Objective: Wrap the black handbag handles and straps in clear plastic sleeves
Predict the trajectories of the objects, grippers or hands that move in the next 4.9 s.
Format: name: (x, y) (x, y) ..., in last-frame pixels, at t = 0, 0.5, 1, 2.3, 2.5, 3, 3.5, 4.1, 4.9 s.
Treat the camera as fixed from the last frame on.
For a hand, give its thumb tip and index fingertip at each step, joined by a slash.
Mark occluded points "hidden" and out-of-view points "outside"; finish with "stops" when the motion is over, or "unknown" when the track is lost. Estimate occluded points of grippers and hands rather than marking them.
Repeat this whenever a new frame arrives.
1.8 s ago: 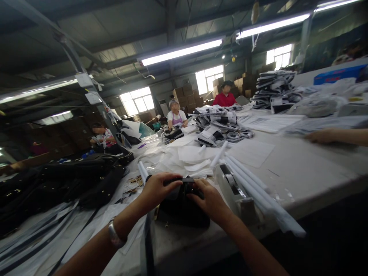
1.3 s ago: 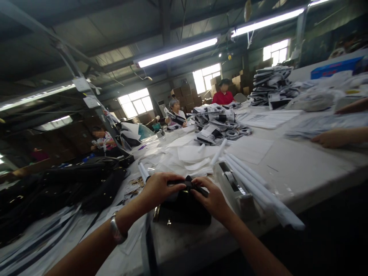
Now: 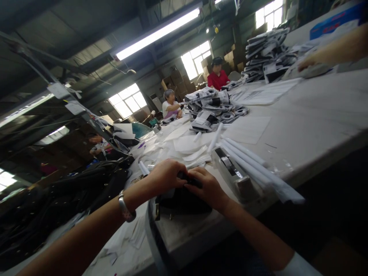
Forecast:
black handbag: (182, 198) (181, 197) (178, 201) (172, 206) (174, 204) (178, 202) (180, 199) (180, 202) (178, 205)
left hand: (185, 181)/(188, 176) (185, 181)/(190, 173) (190, 187)/(192, 176) (189, 196)/(190, 187) (186, 195)/(186, 186) (185, 194)/(184, 186) (186, 193)/(185, 185) (185, 189)/(182, 184) (185, 197)/(183, 194)
right hand: (187, 184)/(186, 176) (189, 182)/(189, 170) (188, 177)/(189, 174) (191, 189)/(189, 184) (205, 189)/(202, 187) (219, 186)/(214, 189) (224, 187)/(217, 190) (194, 188)/(194, 187) (190, 196)/(191, 193)

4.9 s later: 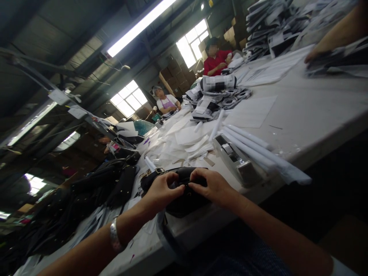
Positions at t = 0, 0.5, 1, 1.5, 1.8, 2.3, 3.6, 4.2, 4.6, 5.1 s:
black handbag: (178, 194) (179, 194) (179, 192) (180, 192) (178, 193) (176, 194) (148, 216) stops
black strap with plastic sleeve: (168, 242) (168, 242) (168, 242) (168, 242) (168, 242) (168, 242) (140, 234) (83, 256) (29, 183) outside
left hand: (185, 187)/(183, 184) (184, 187)/(183, 181) (186, 187)/(184, 180) (186, 187)/(185, 180) (185, 189)/(184, 184) (186, 188)/(186, 181) (135, 275)/(154, 268) (82, 273)/(87, 248) (38, 229)/(58, 224) outside
right hand: (191, 185)/(192, 183) (192, 186)/(191, 183) (191, 184)/(194, 183) (190, 186)/(194, 185) (190, 187)/(194, 184) (190, 188)/(193, 186) (128, 238)/(133, 234) (83, 250)/(102, 241) (53, 145)/(94, 144) outside/(68, 176)

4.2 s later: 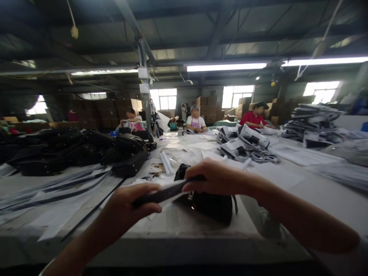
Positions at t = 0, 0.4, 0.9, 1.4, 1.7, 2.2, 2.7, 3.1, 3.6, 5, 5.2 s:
black handbag: (206, 201) (206, 201) (206, 201) (206, 201) (206, 201) (206, 201) (206, 201) (206, 201) (202, 194) (198, 193) (198, 192)
black strap with plastic sleeve: (170, 192) (175, 125) (173, 118) (173, 151) (167, 146) (143, 135) (164, 116) (191, 113) (264, 32) (194, 165) (192, 163)
left hand: (161, 203)/(161, 189) (136, 153)/(138, 158) (122, 112)/(123, 100) (101, 126)/(104, 123) (90, 119)/(92, 114) (73, 101)/(76, 95) (104, 107)/(108, 103) (168, 154)/(170, 151) (196, 167)/(196, 163) (178, 149)/(183, 150) (184, 151)/(188, 151)
right hand: (184, 187)/(190, 191) (211, 118)/(220, 130) (200, 124)/(209, 139) (216, 174)/(224, 178) (215, 166)/(220, 176) (162, 150)/(159, 151) (181, 130)/(178, 139) (200, 107)/(202, 118) (270, 45)/(265, 55) (204, 175)/(200, 177) (199, 167)/(196, 164)

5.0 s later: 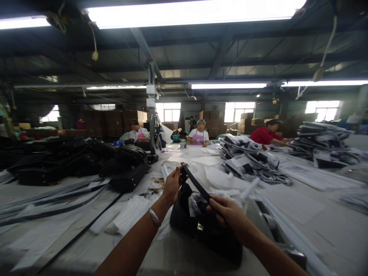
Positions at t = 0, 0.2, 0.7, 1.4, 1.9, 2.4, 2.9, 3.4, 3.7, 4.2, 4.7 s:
black handbag: (205, 228) (206, 228) (204, 227) (202, 229) (211, 227) (204, 231) (201, 231) (201, 229) (194, 230) (195, 232) (199, 231)
black strap with plastic sleeve: (198, 186) (196, 184) (193, 166) (228, 175) (229, 179) (241, 181) (228, 187) (208, 168) (210, 152) (210, 173) (208, 179)
left hand: (181, 167)/(186, 167) (188, 169)/(191, 169) (202, 182)/(201, 179) (200, 182)/(201, 175) (198, 182)/(197, 176) (202, 185)/(201, 179) (204, 186)/(201, 180) (201, 190)/(199, 175) (194, 183)/(191, 174) (192, 183)/(190, 175) (195, 186)/(192, 177)
right hand: (209, 199)/(205, 201) (203, 189)/(201, 184) (192, 175)/(193, 168) (211, 170)/(208, 170) (217, 173)/(209, 172) (213, 177)/(208, 176) (206, 181)/(202, 179) (206, 163)/(203, 167) (217, 144)/(215, 142) (211, 165)/(219, 172) (200, 176)/(204, 176)

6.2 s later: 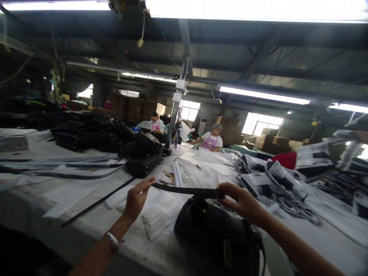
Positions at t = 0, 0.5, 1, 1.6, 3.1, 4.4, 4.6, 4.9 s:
black handbag: (219, 241) (219, 241) (228, 249) outside outside outside outside outside
black strap with plastic sleeve: (190, 191) (191, 194) (218, 196) (208, 228) (198, 222) (212, 227) (219, 224) (214, 232)
left hand: (151, 185)/(156, 182) (159, 187)/(165, 184) (222, 206)/(227, 194) (215, 210)/(216, 213) (200, 206)/(207, 208) (227, 221)/(225, 209) (214, 232)/(213, 222) (217, 248)/(214, 237)
right hand: (218, 200)/(217, 193) (220, 203)/(218, 194) (232, 197)/(228, 183) (234, 210)/(227, 197) (231, 218)/(223, 205) (232, 207)/(226, 215) (239, 208)/(232, 216) (232, 234)/(219, 217)

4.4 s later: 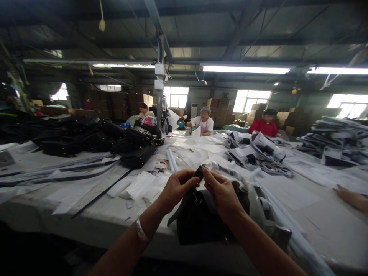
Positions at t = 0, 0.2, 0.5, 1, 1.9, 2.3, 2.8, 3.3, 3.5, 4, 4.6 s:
black handbag: (208, 218) (208, 218) (207, 221) (210, 220) (214, 221) (217, 220) (213, 219) (211, 216) (209, 213) (209, 219) (209, 219)
black strap with plastic sleeve: (191, 188) (197, 185) (190, 190) (187, 182) (203, 175) (224, 148) (186, 187) (202, 173) (212, 168) (219, 175) (205, 190)
left hand: (201, 181)/(202, 175) (193, 192)/(194, 186) (195, 201)/(194, 195) (185, 186)/(185, 188) (209, 186)/(210, 184) (215, 196)/(214, 185) (210, 186)/(209, 182) (197, 194)/(196, 185) (200, 193)/(200, 184) (204, 196)/(201, 186) (202, 197)/(199, 188)
right hand: (205, 170)/(202, 178) (209, 170)/(207, 178) (201, 187)/(191, 178) (199, 179)/(200, 185) (216, 173)/(215, 177) (227, 150)/(226, 160) (201, 168)/(201, 176) (220, 147)/(211, 159) (226, 133)/(220, 142) (219, 147)/(225, 152) (201, 172)/(209, 175)

